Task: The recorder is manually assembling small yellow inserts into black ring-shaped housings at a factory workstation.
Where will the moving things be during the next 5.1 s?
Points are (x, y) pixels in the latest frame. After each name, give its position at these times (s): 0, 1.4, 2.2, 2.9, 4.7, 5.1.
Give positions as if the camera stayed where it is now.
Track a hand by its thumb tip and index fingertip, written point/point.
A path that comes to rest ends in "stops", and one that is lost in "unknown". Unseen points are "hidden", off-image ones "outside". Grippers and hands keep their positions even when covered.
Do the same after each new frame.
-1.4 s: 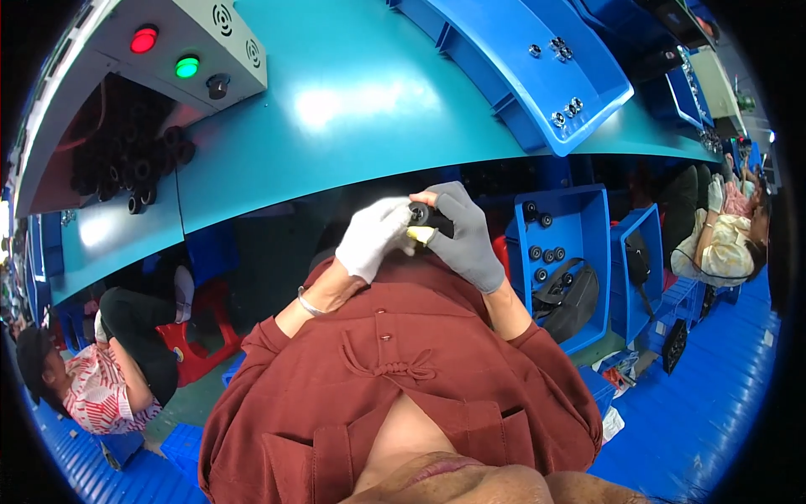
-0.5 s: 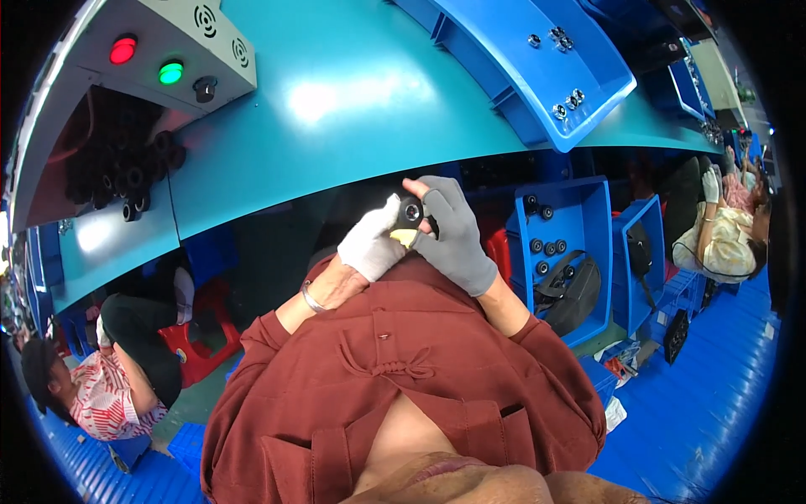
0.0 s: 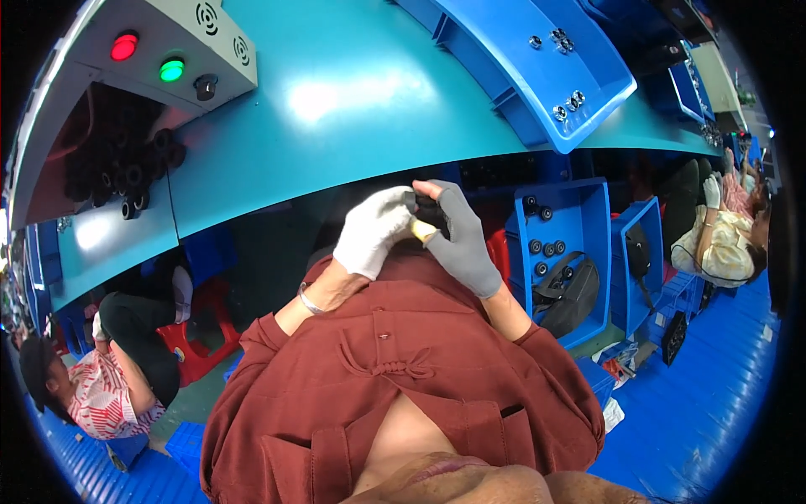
left hand: (403, 210)/(410, 194) (404, 209)/(410, 219) (389, 228)/(392, 218) (196, 155)/(182, 144) (192, 83)/(193, 77) (175, 73)/(167, 62)
right hand: (418, 225)/(419, 189) (418, 230)/(416, 206) (530, 195)/(538, 171) (578, 126)/(566, 96) (542, 82)/(541, 71) (555, 61)/(549, 58)

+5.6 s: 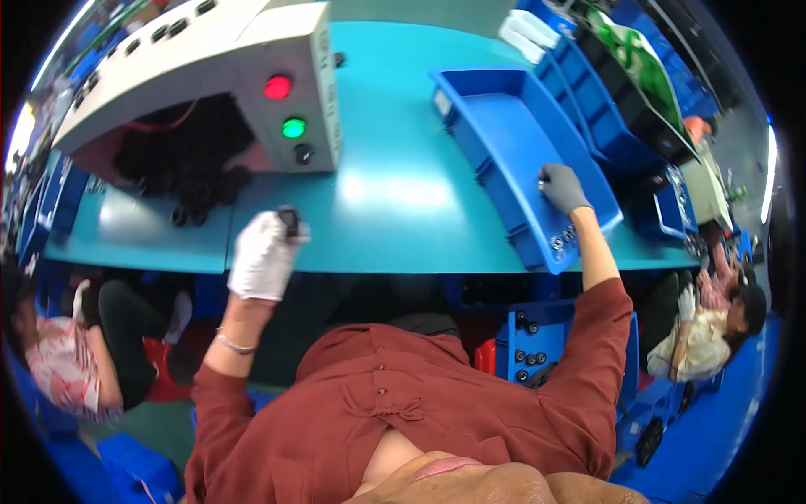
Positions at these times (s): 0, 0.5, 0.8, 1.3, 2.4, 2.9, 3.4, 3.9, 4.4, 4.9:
black rubber tire ring: (288, 223) (384, 238) (402, 244) (407, 253) (412, 255) (424, 255) (420, 255) (403, 258) (391, 269) (401, 267)
chrome wheel hub insert: hidden (535, 192) (482, 248) (445, 260) (416, 263) (427, 262) hidden hidden hidden (404, 267)
left hand: (275, 217)/(286, 216) (360, 243)/(384, 231) (382, 247)/(402, 238) (413, 269)/(395, 231) (409, 263)/(411, 251) (427, 268)/(422, 248) (417, 261)/(415, 248) (408, 266)/(408, 248) (398, 273)/(397, 259) (403, 274)/(402, 266)
right hand: (543, 184)/(540, 176) (538, 202)/(536, 186) (485, 259)/(485, 236) (448, 270)/(443, 246) (423, 273)/(424, 241) (428, 270)/(434, 244) (424, 264)/(433, 246) (424, 266)/(414, 239) (413, 281)/(404, 258) (421, 266)/(406, 251)

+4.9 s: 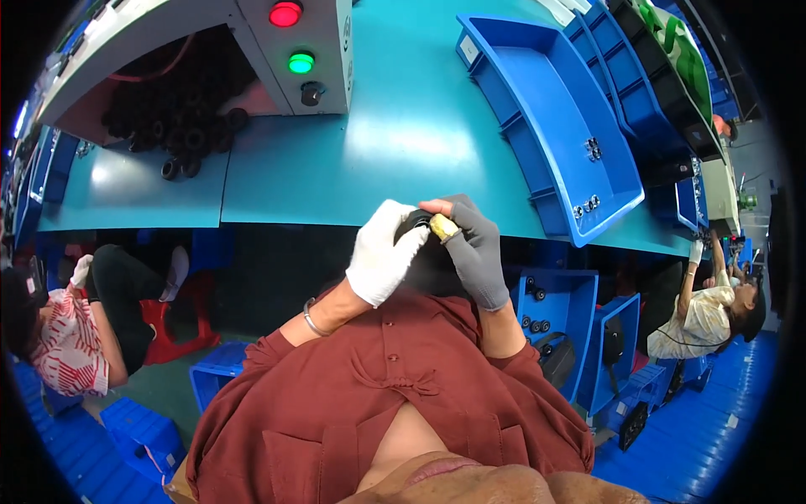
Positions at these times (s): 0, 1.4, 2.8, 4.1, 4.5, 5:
black rubber tire ring: (419, 223) (446, 234) (456, 237) (434, 241) (447, 242) (449, 247)
chrome wheel hub insert: (422, 223) (446, 234) (458, 237) hidden hidden (451, 247)
left hand: (421, 230)/(419, 222) (429, 229)/(432, 244) (434, 230)/(441, 228) (429, 249)/(437, 231) (436, 242)/(434, 223) (438, 241)/(444, 242)
right hand: (441, 224)/(427, 207) (439, 250)/(442, 216) (458, 251)/(459, 220) (453, 254)/(459, 235) (447, 256)/(450, 223) (449, 260)/(451, 232)

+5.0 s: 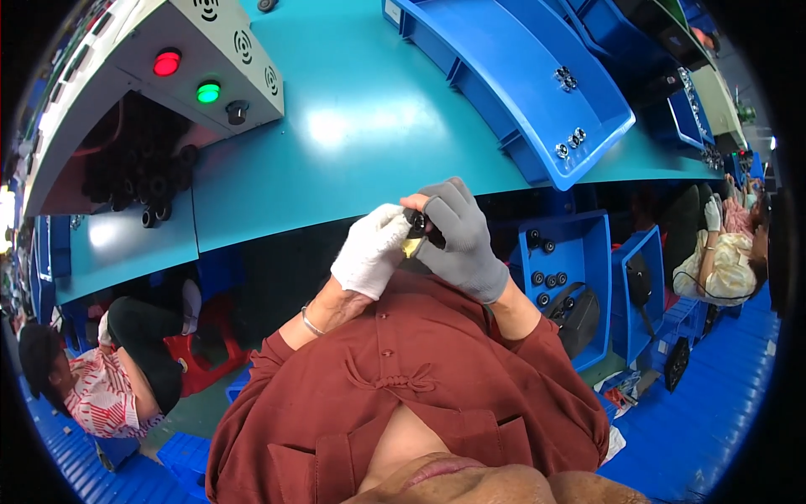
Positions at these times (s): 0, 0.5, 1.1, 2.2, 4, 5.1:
left hand: (404, 219)/(414, 218) (404, 214)/(424, 215) (411, 220)/(412, 203) (423, 230)/(426, 230) (201, 145)/(192, 134) (221, 95)/(216, 77)
right hand: (420, 237)/(411, 207) (427, 235)/(418, 205) (442, 226)/(428, 197) (440, 220)/(430, 223) outside (704, 94)/(660, 33)

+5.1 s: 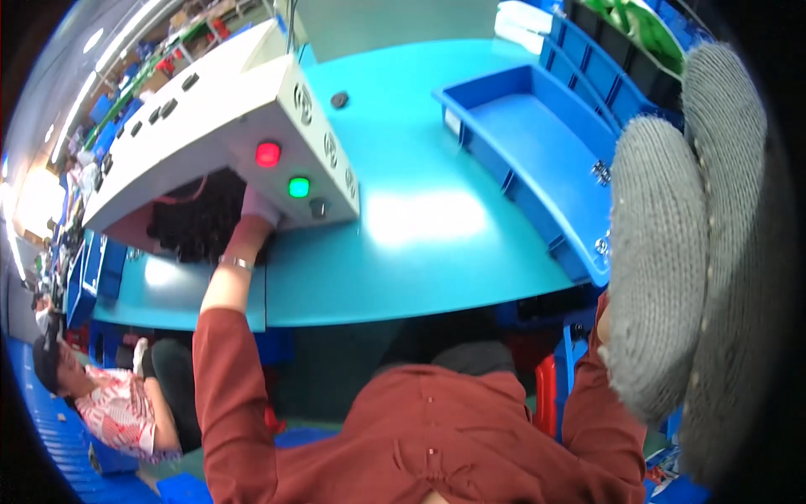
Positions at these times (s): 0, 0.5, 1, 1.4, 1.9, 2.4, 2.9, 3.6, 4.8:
black rubber tire ring: hidden hidden hidden hidden (322, 266) (463, 266) (478, 267) (457, 264) (452, 265)
chrome wheel hub insert: hidden hidden hidden hidden hidden (577, 205) (550, 235) (508, 267) (457, 269)
left hand: (288, 182)/(283, 164) (278, 174)/(267, 156) (277, 163)/(271, 153) (261, 183)/(251, 175) (320, 263)/(327, 262) (447, 261)/(465, 268) (455, 259)/(480, 259) (427, 262)/(463, 249) (451, 272)/(452, 259)
right hand: (700, 177)/(657, 150) (709, 366)/(713, 308) unknown

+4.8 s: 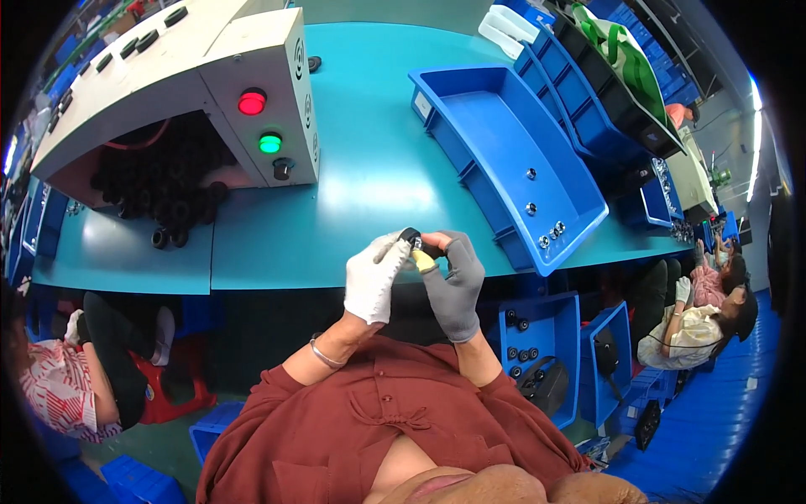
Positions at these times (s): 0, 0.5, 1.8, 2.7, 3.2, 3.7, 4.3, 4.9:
black rubber tire ring: (409, 239) (413, 247) (416, 249) (415, 247) (419, 255) (407, 261) stops
left hand: (407, 246)/(408, 235) (412, 249)/(411, 240) (416, 250)/(417, 238) (416, 252)/(412, 232) (421, 263)/(420, 246) (411, 264)/(410, 253) (403, 264)/(400, 241) (398, 251)/(402, 244)
right hand: (425, 256)/(427, 237) (428, 271)/(435, 249) (426, 261)/(425, 241) (429, 265)/(427, 241) (445, 259)/(433, 241) (426, 263)/(416, 253) (429, 253)/(416, 244) (426, 257)/(409, 244)

